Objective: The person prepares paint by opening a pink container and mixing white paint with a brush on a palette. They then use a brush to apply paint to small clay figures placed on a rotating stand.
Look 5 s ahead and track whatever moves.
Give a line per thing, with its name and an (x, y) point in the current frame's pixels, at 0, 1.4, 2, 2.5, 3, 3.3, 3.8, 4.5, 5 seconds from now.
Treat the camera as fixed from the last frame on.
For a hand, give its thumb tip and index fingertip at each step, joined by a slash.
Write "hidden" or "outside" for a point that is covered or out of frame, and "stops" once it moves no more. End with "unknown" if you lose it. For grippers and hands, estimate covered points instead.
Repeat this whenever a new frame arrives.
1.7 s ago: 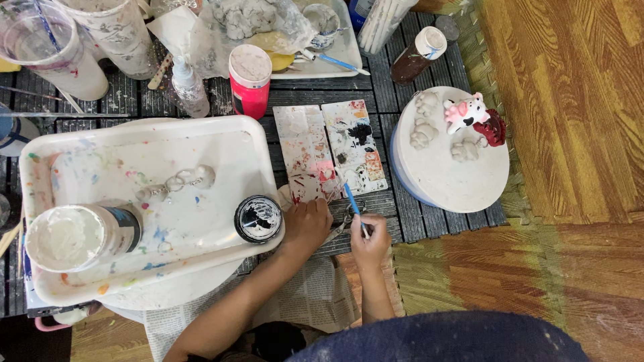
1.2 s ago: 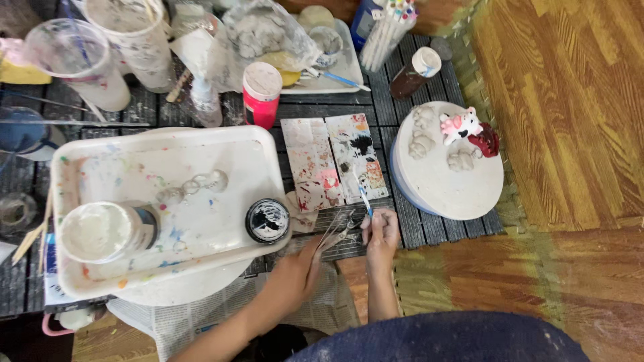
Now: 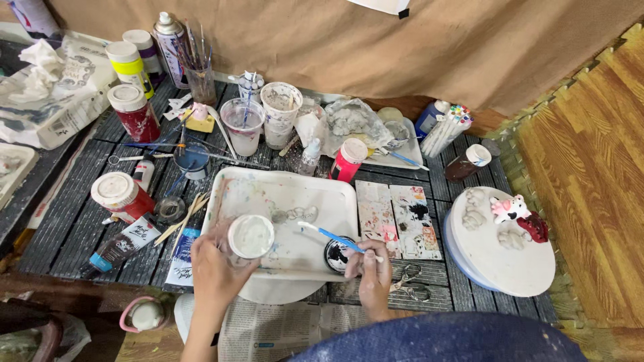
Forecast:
blue-handled paintbrush: (340, 239) (290, 250) (276, 248) (297, 241) (340, 238) (424, 256) (431, 273) (416, 270) (414, 271)
white paint jar: (250, 239) (262, 238) (265, 239) (261, 236) (248, 233) (242, 230) stops
thin detail brush: (292, 273) (292, 273) (292, 273) (292, 273) (292, 273) (292, 273) (402, 279) (409, 266) (408, 262)
left hand: (256, 258)/(224, 242) (262, 263)/(243, 222) (262, 263)/(246, 227) (266, 256)/(240, 222) (266, 254)/(227, 231) (252, 267)/(224, 255) (377, 305)/(386, 287) (393, 281)/(397, 265) (390, 278)/(396, 264)
right hand: (370, 251)/(360, 249) (298, 272)/(301, 265) (287, 254)/(288, 250) (324, 238)/(317, 239) (378, 247)/(368, 245) (449, 276)/(444, 271) (448, 295)/(443, 286) (424, 295)/(428, 284) (424, 297)/(426, 286)

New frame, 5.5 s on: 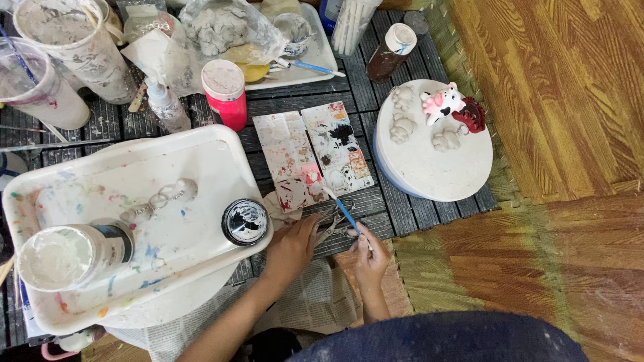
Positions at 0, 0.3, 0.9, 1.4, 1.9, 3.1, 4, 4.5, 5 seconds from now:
blue-handled paintbrush: (345, 211) (355, 200) (337, 160) (337, 151) (341, 149) (327, 177) stops
thin detail brush: (324, 218) (326, 207) (311, 159) (300, 133) (310, 138) hidden hidden hidden hidden
left hand: (314, 231)/(314, 215) (318, 216)/(314, 213) (309, 184)/(302, 174) (297, 166)/(290, 156) (296, 164)/(299, 150) (308, 179)/(303, 179) stops
right hand: (361, 235)/(359, 223) (370, 221)/(368, 208) (353, 180)/(350, 167) (354, 170)/(350, 158) (358, 169)/(355, 158) (342, 198)/(340, 185) stops

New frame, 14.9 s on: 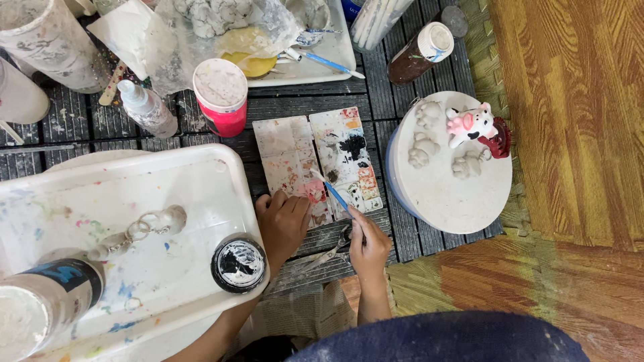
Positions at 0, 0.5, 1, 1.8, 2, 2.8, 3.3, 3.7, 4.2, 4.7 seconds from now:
blue-handled paintbrush: (336, 195) (337, 194) (348, 193) (366, 202) (357, 211) (320, 237) (131, 314) outside outside (73, 361)
white paint jar: (43, 300) (43, 300) (43, 300) (43, 300) (43, 300) (43, 300) (43, 300) (43, 300) (55, 312) (133, 324)
black jar lid: (238, 264) (238, 264) (238, 264) (238, 264) (238, 264) (238, 264) (238, 264) (225, 271) (125, 313) (186, 288)
thin detail brush: hidden hidden hidden (306, 292) (201, 300) hidden hidden (132, 309) hidden hidden
left hand: (309, 207)/(307, 205) (310, 207)/(307, 204) (313, 210)/(311, 205) (313, 298)/(321, 292) (212, 283)/(210, 267) (171, 319)/(148, 302) (136, 360)/(156, 340) outside (82, 347)/outside outside
right hand: (354, 219)/(351, 207) (356, 219)/(353, 206) (367, 218)/(364, 203) (373, 235)/(373, 217) (370, 242)/(369, 227) (331, 276)/(331, 269) (192, 345)/(204, 334) (200, 339)/(212, 259) outside/(76, 311) outside/(146, 302)

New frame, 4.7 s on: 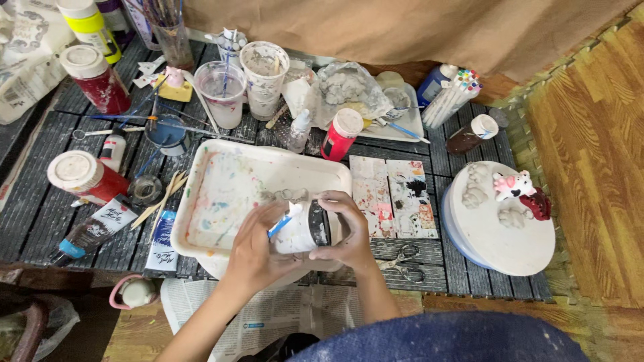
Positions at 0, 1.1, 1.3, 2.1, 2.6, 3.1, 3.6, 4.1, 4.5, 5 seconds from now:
blue-handled paintbrush: (280, 224) (334, 205) (343, 203) (340, 205) (338, 207) (338, 208) (323, 205) (259, 183) (240, 165) (182, 118)
white paint jar: (295, 229) (334, 226) (336, 230) (336, 232) (342, 231) (347, 232) (335, 229) (287, 218) (272, 188) (248, 130)
black jar lid: (321, 223) (350, 217) (348, 221) (350, 223) (353, 229) (355, 228) (346, 221) (293, 207) (282, 180) (263, 120)
left hand: (300, 254)/(279, 216) (346, 249)/(329, 203) (349, 248)/(333, 203) (348, 255)/(334, 207) (346, 257)/(340, 206) (349, 257)/(341, 207) (340, 255)/(321, 211) (301, 243)/(266, 194) (281, 210)/(247, 165) (249, 161)/(214, 118)
right hand: (308, 259)/(320, 204) (345, 230)/(350, 201) (347, 230)/(357, 209) (352, 227)/(362, 203) (355, 256)/(371, 203) (344, 247)/(372, 208) (328, 235)/(366, 197) (290, 239)/(291, 181) (260, 201)/(283, 150) (243, 135)/(253, 87)

